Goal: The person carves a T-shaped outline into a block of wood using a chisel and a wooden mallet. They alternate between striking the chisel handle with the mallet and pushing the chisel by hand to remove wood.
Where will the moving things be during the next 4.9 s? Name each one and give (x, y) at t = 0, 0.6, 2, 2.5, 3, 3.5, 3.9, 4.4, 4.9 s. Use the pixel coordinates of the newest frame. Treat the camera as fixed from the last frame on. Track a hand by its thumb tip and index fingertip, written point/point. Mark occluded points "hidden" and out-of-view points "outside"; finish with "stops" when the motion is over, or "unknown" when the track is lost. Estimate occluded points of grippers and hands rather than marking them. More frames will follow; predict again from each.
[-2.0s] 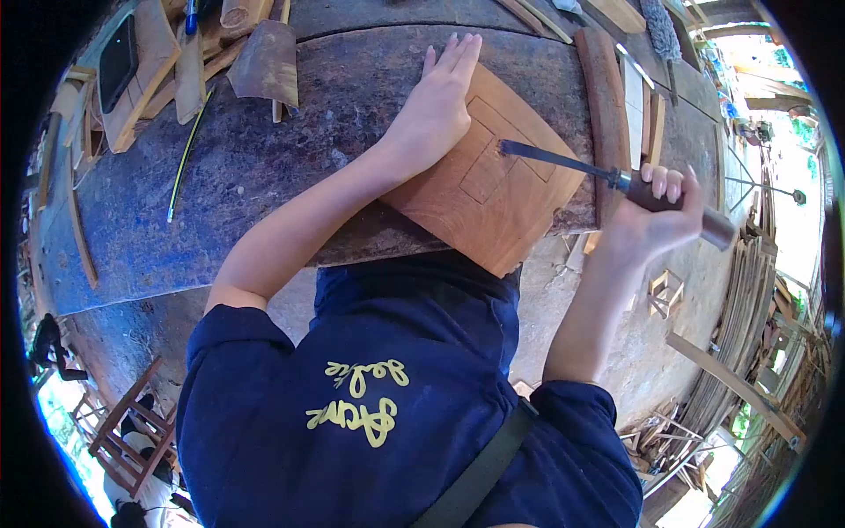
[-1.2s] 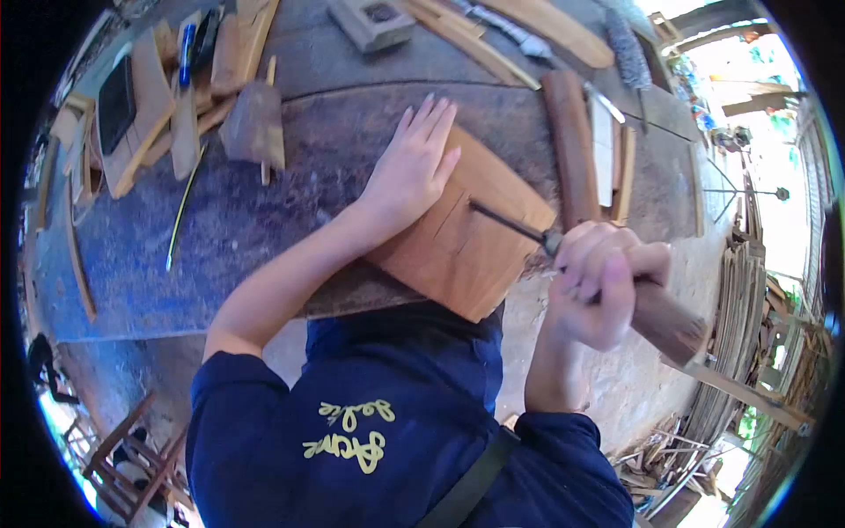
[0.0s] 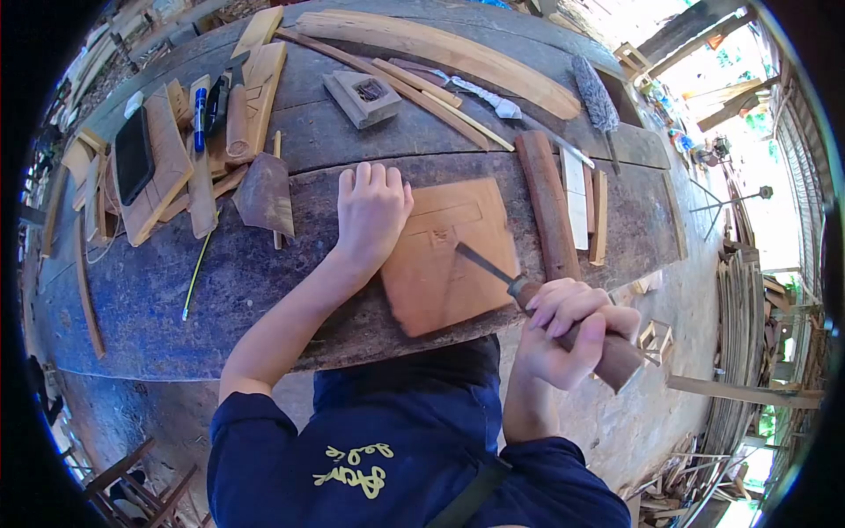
wooden block with T outline: (445, 256) (468, 248) (466, 247) (466, 244) (467, 243) (461, 242) (452, 244) stops
wooden-handled chisel: (526, 292) (513, 291) (516, 282) (525, 286) (530, 281) (522, 274) (506, 283) (499, 289) (499, 296)
left hand: (404, 191)/(390, 186) (425, 213)/(420, 186) (423, 211)/(423, 187) (416, 215)/(426, 186) (417, 212)/(421, 185) (417, 201)/(427, 177) (413, 195)/(431, 172) stops
right hand: (603, 318)/(594, 318) (571, 351)/(563, 333) (558, 319)/(559, 321) (579, 313)/(569, 323) (596, 299)/(583, 309) (576, 300)/(569, 305) (553, 325)/(545, 323) (508, 341)/(528, 333) (508, 329)/(510, 313)

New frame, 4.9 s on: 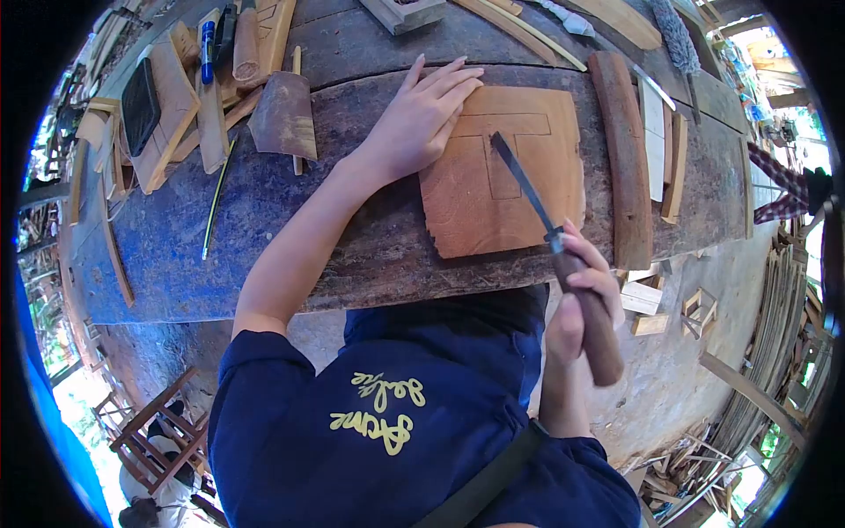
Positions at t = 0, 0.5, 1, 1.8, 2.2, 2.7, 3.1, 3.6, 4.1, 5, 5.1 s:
wooden block with T outline: (503, 169) (509, 173) (516, 181) (503, 171) (502, 171) (502, 171) (503, 170) (499, 184) (472, 220) stops
wooden-handled chisel: (561, 248) (605, 225) (603, 231) (600, 200) (582, 178) (603, 167) (612, 156) (579, 180) (502, 262) (482, 254) (502, 259)
left hand: (457, 106)/(481, 82) (496, 156)/(487, 94) (511, 178)/(526, 148) (452, 124)/(452, 84) (452, 118)/(455, 83) unknown
right hand: (567, 293)/(572, 273) (623, 264)/(629, 249) (617, 275)/(629, 259) (712, 287)/(682, 228) (671, 214)/(654, 200) (695, 201)/(690, 199) (653, 165)/(647, 164) (615, 184)/(616, 157) (566, 353)/(579, 293) (499, 267)/(534, 266) (557, 269)/(555, 251)

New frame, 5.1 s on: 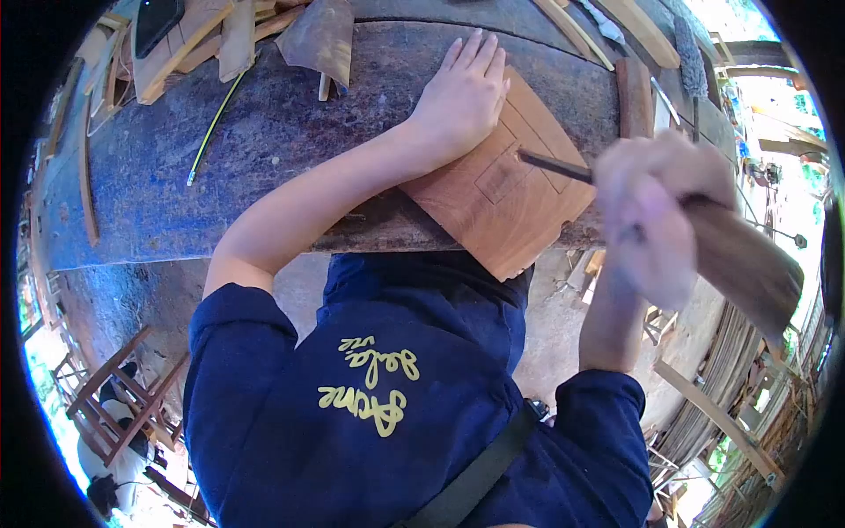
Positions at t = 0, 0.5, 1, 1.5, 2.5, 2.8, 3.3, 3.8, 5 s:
wooden block with T outline: (498, 176) (498, 173) (497, 173) (498, 173) (504, 173) (505, 173) (537, 187) stops
wooden-handled chisel: (607, 181) (644, 188) (683, 199) (689, 201) (612, 171) (640, 182) (669, 272) (665, 271) (656, 274)
right hand: (661, 191)/(650, 182) (715, 233)/(704, 237) (735, 265)/(727, 261) (720, 201)/(704, 212) (643, 130)/(635, 144) (688, 146)/(686, 165) (730, 292)/(716, 287) (724, 281)/(711, 290) (713, 304)/(695, 297)

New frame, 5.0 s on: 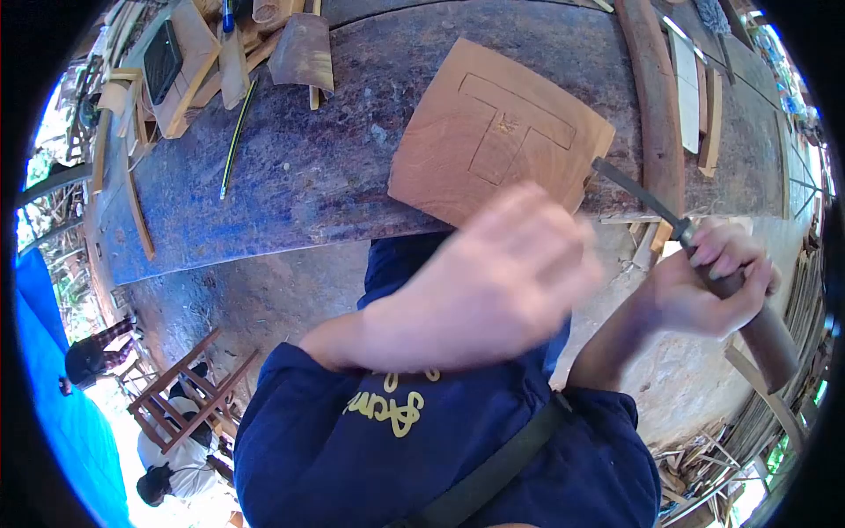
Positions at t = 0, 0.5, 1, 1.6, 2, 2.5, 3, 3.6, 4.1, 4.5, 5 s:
wooden block with T outline: (499, 143) (502, 172) (512, 164) (517, 107) stops
wooden-handled chisel: (688, 235) (736, 194) (611, 132) (718, 120) (698, 110) (690, 94) (673, 64) (681, 57) (680, 76) (675, 73) outside
long wooden mallet stick: (656, 103) (656, 103) (656, 103) (661, 71) (663, 50) (652, 57) (696, 131) hidden hidden hidden hidden
left hand: (562, 296)/(579, 273) (474, 181)/(471, 88) (484, 101)/(518, 80) (767, 287)/(777, 136) (730, 201)/(722, 174) (720, 193)/(714, 139) (725, 149)/(701, 125) (743, 139)/(684, 110) (727, 154)/(706, 124) (732, 139)/(711, 111) (736, 42)/(696, 33)

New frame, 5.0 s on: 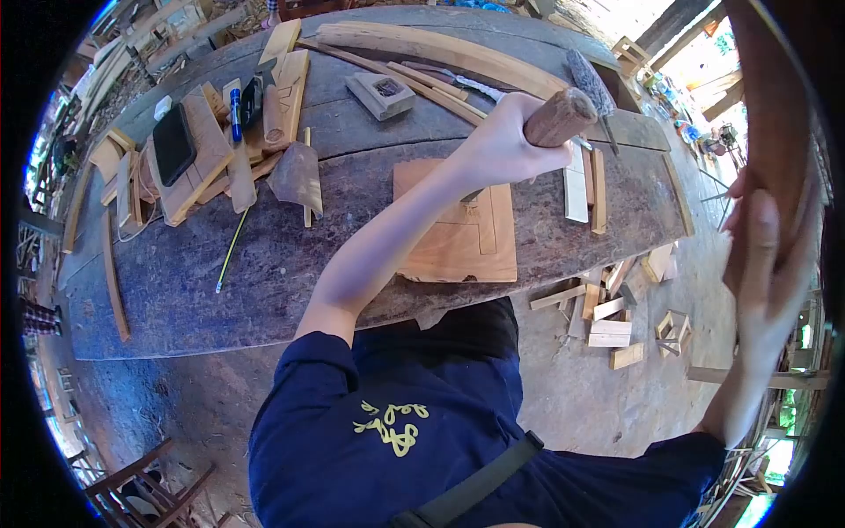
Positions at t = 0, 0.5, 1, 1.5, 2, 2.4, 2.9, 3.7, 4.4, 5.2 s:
wooden-handled chisel: (539, 131) (542, 139) (545, 141) (542, 134) (548, 139) (548, 143) (546, 147) (547, 143) (533, 130) (546, 140)
long wooden mallet stick: (775, 132) (620, 101) (615, 99) (680, 103) (792, 129) (745, 120) (815, 173) (796, 144) (595, 136) (637, 139)
right hand: (772, 195)/(772, 150) (651, 188)/(657, 129) (656, 184)/(666, 124) (696, 182)/(711, 121) (768, 191)/(747, 199) (716, 217)/(727, 172) (792, 236)/(757, 196) (768, 216)/(781, 184) (662, 244)/(664, 149) (666, 230)/(675, 143)

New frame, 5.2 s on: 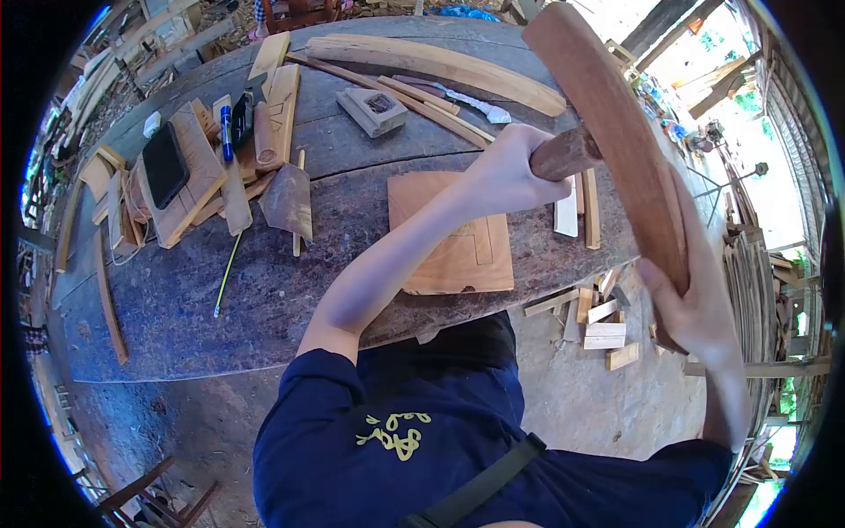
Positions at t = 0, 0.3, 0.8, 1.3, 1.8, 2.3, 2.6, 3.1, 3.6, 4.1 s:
wooden-handled chisel: (545, 161) (542, 152) (541, 156) (527, 167) (499, 141) (497, 133) (502, 135) (496, 129) (540, 155) (559, 202)
long wooden mallet stick: (631, 152) (790, 205) (610, 204) (540, 214) stops
left hand: (571, 182)/(546, 184) (567, 174)/(544, 175) (563, 180)/(545, 180) (553, 186)/(546, 178) (428, 241)/(418, 205) (418, 237)/(414, 202) (419, 240)/(413, 204) (419, 240)/(412, 204) (418, 238)/(413, 203) (448, 235)/(456, 204)
right hand: (663, 250)/(673, 167) (759, 217)/(782, 179) (607, 244)/(621, 189) (601, 142)/(581, 69) (571, 81)/(564, 106) (557, 55)/(559, 79) (552, 52)/(555, 69) (535, 30)/(535, 56) (637, 93)/(628, 115) (661, 171)/(645, 189)

